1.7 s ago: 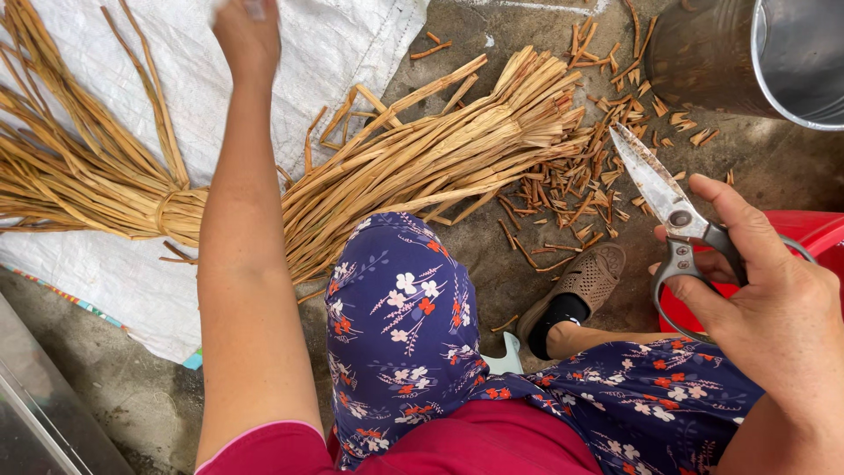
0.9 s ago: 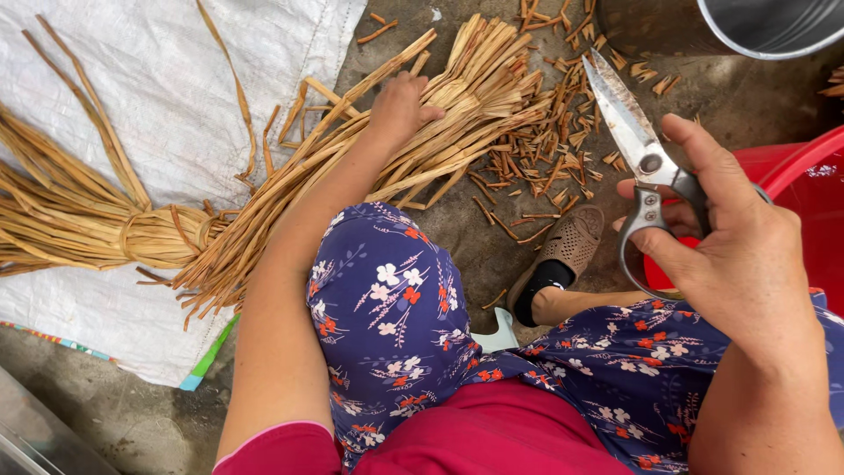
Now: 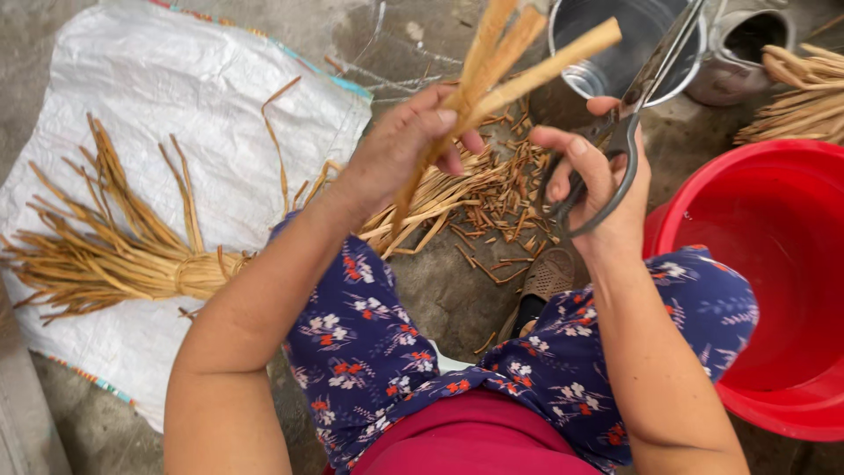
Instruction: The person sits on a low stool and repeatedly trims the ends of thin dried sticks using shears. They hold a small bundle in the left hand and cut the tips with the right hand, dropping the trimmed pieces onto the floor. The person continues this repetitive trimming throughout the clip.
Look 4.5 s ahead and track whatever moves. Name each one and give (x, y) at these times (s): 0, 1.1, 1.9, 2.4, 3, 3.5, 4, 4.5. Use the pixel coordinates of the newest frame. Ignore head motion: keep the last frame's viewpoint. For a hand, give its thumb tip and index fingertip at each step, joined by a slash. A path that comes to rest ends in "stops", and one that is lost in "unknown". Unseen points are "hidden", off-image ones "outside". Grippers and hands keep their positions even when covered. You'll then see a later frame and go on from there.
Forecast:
metal shears: (630, 103) (635, 125) (540, 177) (535, 190) (597, 179) (605, 167) (599, 161) (529, 186)
small bunch of dried stalks: (455, 119) (482, 185) (466, 183) (473, 187) (476, 189) (525, 196) (490, 207) (464, 193)
left hand: (448, 116)/(475, 102) (532, 188)/(530, 167) (502, 174)/(494, 155) (510, 179)/(502, 164) (507, 173)/(507, 156) (546, 212)/(549, 156) (525, 202)/(520, 191) (488, 169)/(488, 157)
right hand: (576, 138)/(594, 102) (562, 164)/(604, 117) (498, 234)/(541, 166) (491, 238)/(531, 173) (534, 199)/(567, 175) (543, 186)/(575, 164) (536, 194)/(562, 159) (486, 239)/(531, 173)

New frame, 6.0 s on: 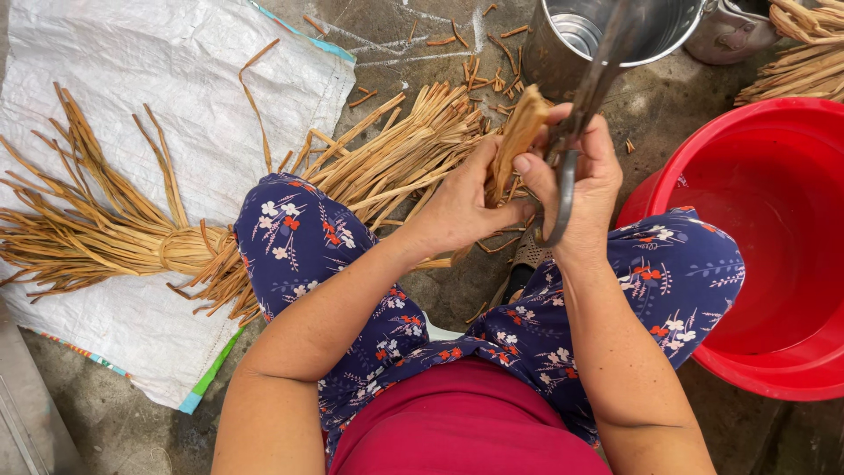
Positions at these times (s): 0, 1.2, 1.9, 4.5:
metal shears: (583, 108) (600, 128) (505, 153) (591, 130)
small bunch of dried stalks: (508, 161) (496, 183) (458, 163) hidden
left hand: (535, 208)/(518, 141) (520, 187)/(523, 165) (466, 127)/(473, 122) unknown
right hand: (510, 154)/(547, 122) (525, 157)/(570, 125) (464, 216)/(511, 136) (547, 177)/(567, 149)

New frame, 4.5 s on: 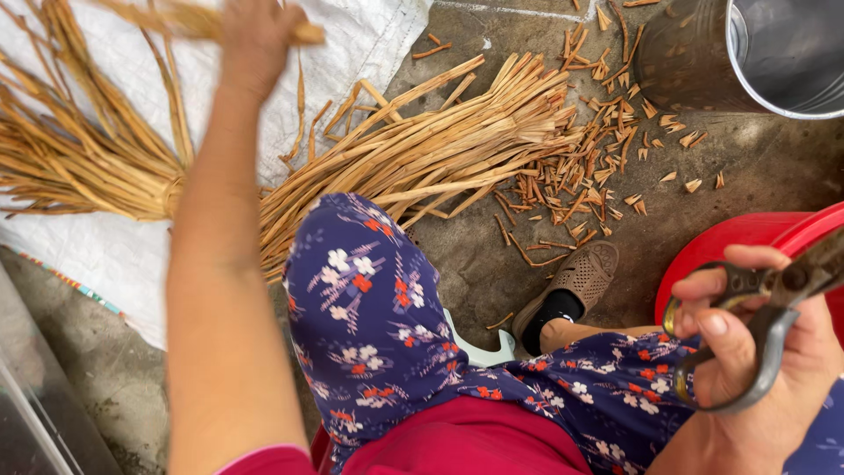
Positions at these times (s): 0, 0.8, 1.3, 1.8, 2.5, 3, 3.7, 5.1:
metal shears: (795, 278) (778, 267) (770, 277) (763, 221) outside outside outside (660, 272)
small bunch of dried stalks: hidden hidden (458, 102) (584, 148) (646, 295) (635, 302) (593, 264) (584, 255)
right hand: (706, 312)/(739, 275) (691, 299)/(727, 261) (680, 305)/(719, 257) (665, 265)/(710, 201) (740, 296)/(820, 247) (760, 313)/outside (727, 299)/(796, 257) (575, 324)/(671, 242)

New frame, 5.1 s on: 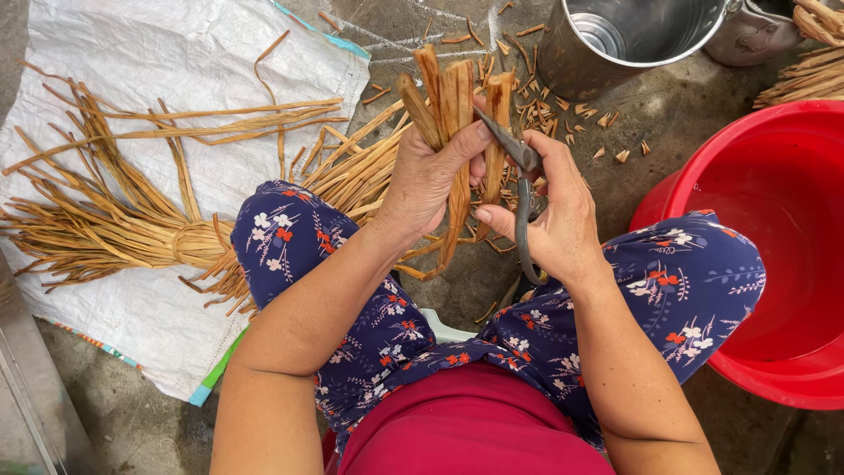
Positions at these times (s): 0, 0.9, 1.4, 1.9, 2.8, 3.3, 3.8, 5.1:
metal shears: (522, 156) (522, 165) (582, 166) (563, 142) (595, 159) (545, 153) (520, 162) (589, 155)
small bunch of dried stalks: (459, 152) (467, 155) (474, 157) (492, 161) (501, 180) (469, 158) (463, 155) (496, 152)
left hand: (482, 131)/(489, 116) (498, 142)/(498, 141) (497, 136)/(511, 135) (489, 133)/(516, 102) (523, 194)/(528, 172) (493, 140)/(494, 126) (486, 134)/(491, 121) (516, 154)/(529, 114)
right hand: (475, 215)/(526, 134) (479, 205)/(515, 144) (516, 187)/(542, 154) (499, 184)/(531, 144) (529, 178)/(575, 144) (496, 208)/(542, 139) (474, 218)/(524, 148) (523, 174)/(553, 149)

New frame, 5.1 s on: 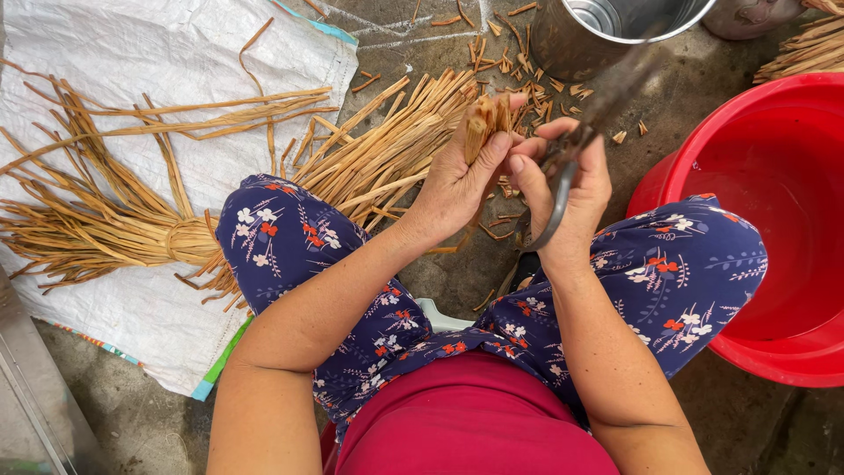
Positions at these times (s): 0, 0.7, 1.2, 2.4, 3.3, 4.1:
metal shears: (580, 139) (615, 127) (599, 124) (579, 142) (607, 124) (534, 137)
small bunch of dried stalks: (484, 139) (486, 166) (476, 167) (461, 145) (480, 170) (461, 148)
left hand: (505, 139)/(518, 97) (517, 180)/(509, 99) (504, 163)/(508, 149) (480, 129)/(488, 115) (513, 167)/(511, 153) (489, 132)/(488, 117)
right hand: (512, 160)/(543, 134) (543, 156)/(572, 121) (526, 158)/(562, 116) (509, 163)/(538, 138) (544, 158)/(567, 120) (484, 185)/(526, 125)

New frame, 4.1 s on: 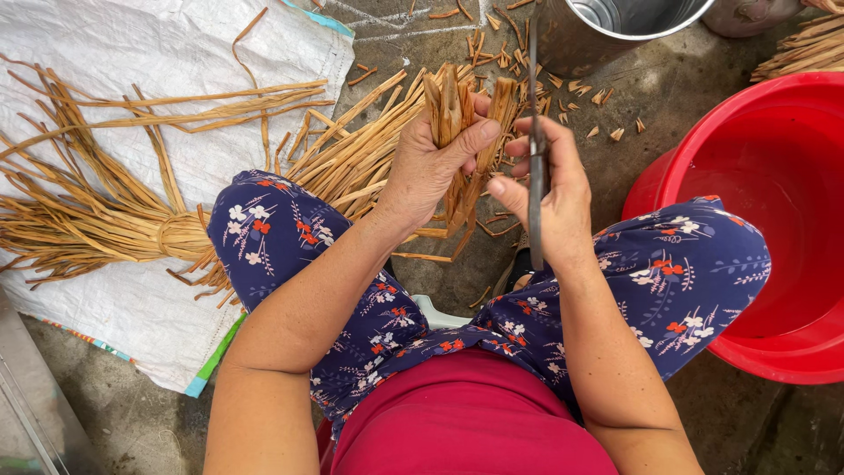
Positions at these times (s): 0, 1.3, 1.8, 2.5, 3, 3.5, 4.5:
metal shears: (535, 135) (635, 123) (642, 113) (628, 118) (629, 118) (631, 137) (707, 93)
small bunch of dried stalks: (462, 145) (357, 98) (278, 101) (219, 103) stops
small bunch of dried stalks: hidden hidden hidden hidden hidden (373, 100) (543, 163)
left hand: (491, 129)/(489, 113) (339, 45)/(369, 51) unknown
right hand: (484, 183)/(528, 122) (609, 135)/(590, 130) (619, 148)/(601, 141) (593, 146)/(594, 153) (588, 135)/(598, 151) (595, 161)/(591, 159) (595, 152)/(645, 97)

